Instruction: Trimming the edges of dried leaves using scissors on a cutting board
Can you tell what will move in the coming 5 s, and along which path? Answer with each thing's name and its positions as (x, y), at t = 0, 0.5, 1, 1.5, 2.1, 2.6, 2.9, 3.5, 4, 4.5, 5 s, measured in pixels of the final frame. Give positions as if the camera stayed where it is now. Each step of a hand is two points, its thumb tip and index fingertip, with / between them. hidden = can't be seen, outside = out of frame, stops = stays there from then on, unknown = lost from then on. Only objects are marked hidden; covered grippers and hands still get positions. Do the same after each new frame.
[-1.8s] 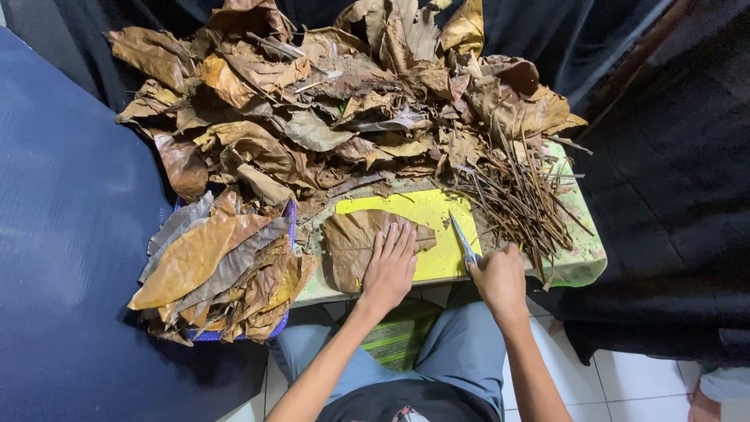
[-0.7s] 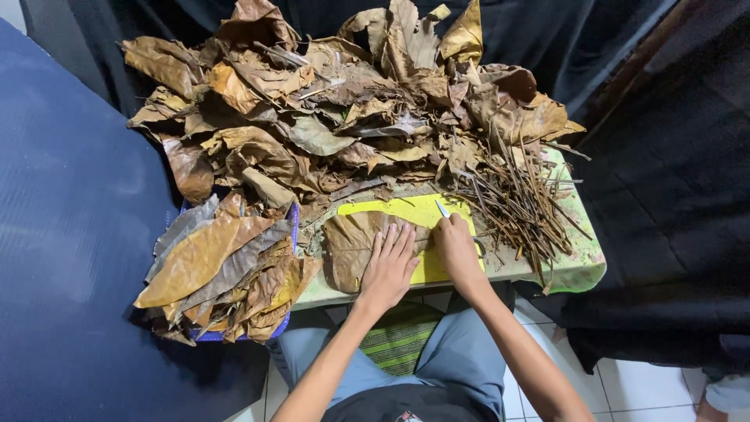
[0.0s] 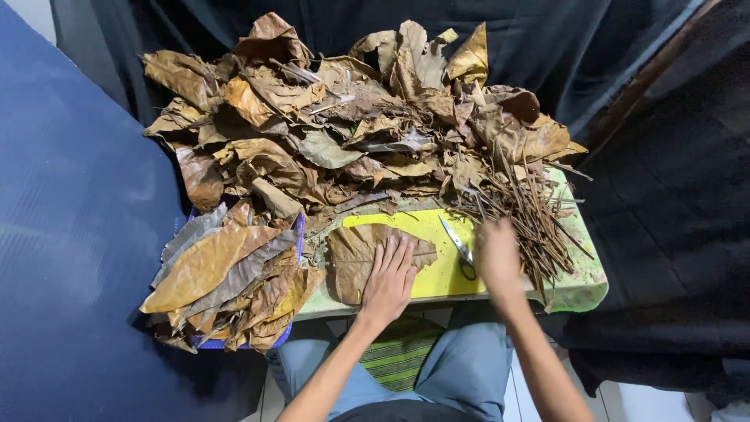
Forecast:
metal scissors: (461, 250) (459, 257) (465, 261) (471, 264) (471, 264) (471, 267) (465, 266) (455, 266) (445, 266) stops
left hand: (415, 267)/(412, 242) (402, 270)/(409, 243) (400, 263)/(392, 236) (396, 266)/(384, 243) (398, 270)/(386, 243) (397, 272)/(388, 244) (398, 272)/(390, 245) (397, 271)/(388, 244) (400, 279)/(387, 254) stops
right hand: (480, 238)/(481, 233) (461, 278)/(479, 274) (484, 266)/(481, 270) (486, 279)/(498, 278) (480, 282)/(495, 279) (477, 284)/(493, 282) (470, 281)/(485, 279) (461, 287)/(477, 281) (461, 287)/(474, 275) (468, 294)/(483, 279) (463, 288)/(476, 277)

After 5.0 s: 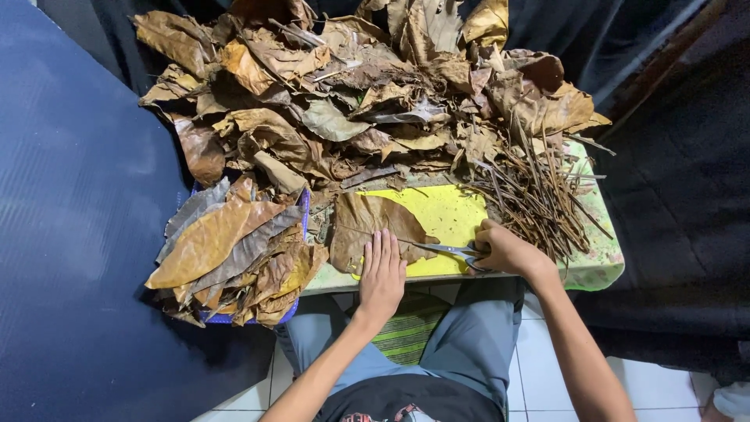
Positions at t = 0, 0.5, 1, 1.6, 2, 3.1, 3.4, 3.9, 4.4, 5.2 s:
metal scissors: (457, 252) (449, 252) (443, 250) (442, 249) (433, 249) (439, 246) (440, 245) (432, 245) (431, 246) (419, 245)
right hand: (474, 269)/(489, 257) (469, 271)/(483, 259) (462, 274)/(476, 261) (460, 272)/(475, 258) (451, 268)/(465, 254) (453, 268)/(469, 258) (452, 266)/(468, 253) (445, 267)/(463, 253) (446, 263)/(463, 254) (438, 264)/(451, 254)

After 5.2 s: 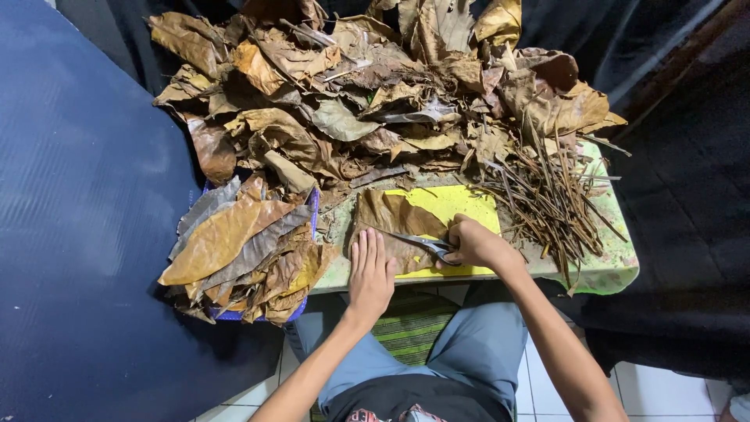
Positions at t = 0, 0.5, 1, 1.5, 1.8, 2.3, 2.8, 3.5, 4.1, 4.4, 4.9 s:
metal scissors: (427, 244) (424, 242) (437, 234) (433, 233) (432, 233) (429, 232) (428, 232) (425, 232) (419, 233) stops
flat brown dried leaf: (397, 231) (399, 229) (412, 226) (411, 224) (402, 225) stops
left hand: (415, 260)/(406, 238) (394, 256)/(384, 233) (415, 254)/(401, 231) (412, 253)/(401, 229) (405, 252)/(384, 226) stops
right hand: (446, 263)/(458, 253) (440, 263)/(453, 253) (455, 254)/(467, 242) (450, 254)/(461, 239) (447, 252)/(459, 237) (444, 254)/(459, 236) (444, 256)/(455, 237) (442, 251)/(453, 237) (433, 249)/(444, 237) stops

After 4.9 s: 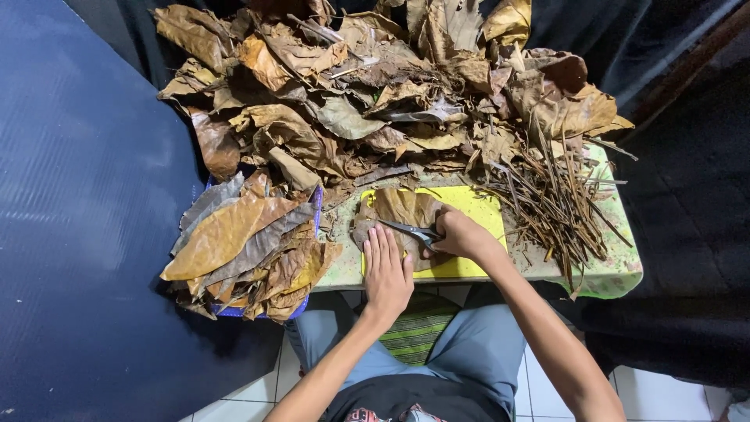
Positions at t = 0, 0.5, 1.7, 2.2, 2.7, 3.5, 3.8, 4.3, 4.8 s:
flat brown dried leaf: (404, 227) (410, 228) (421, 231) stops

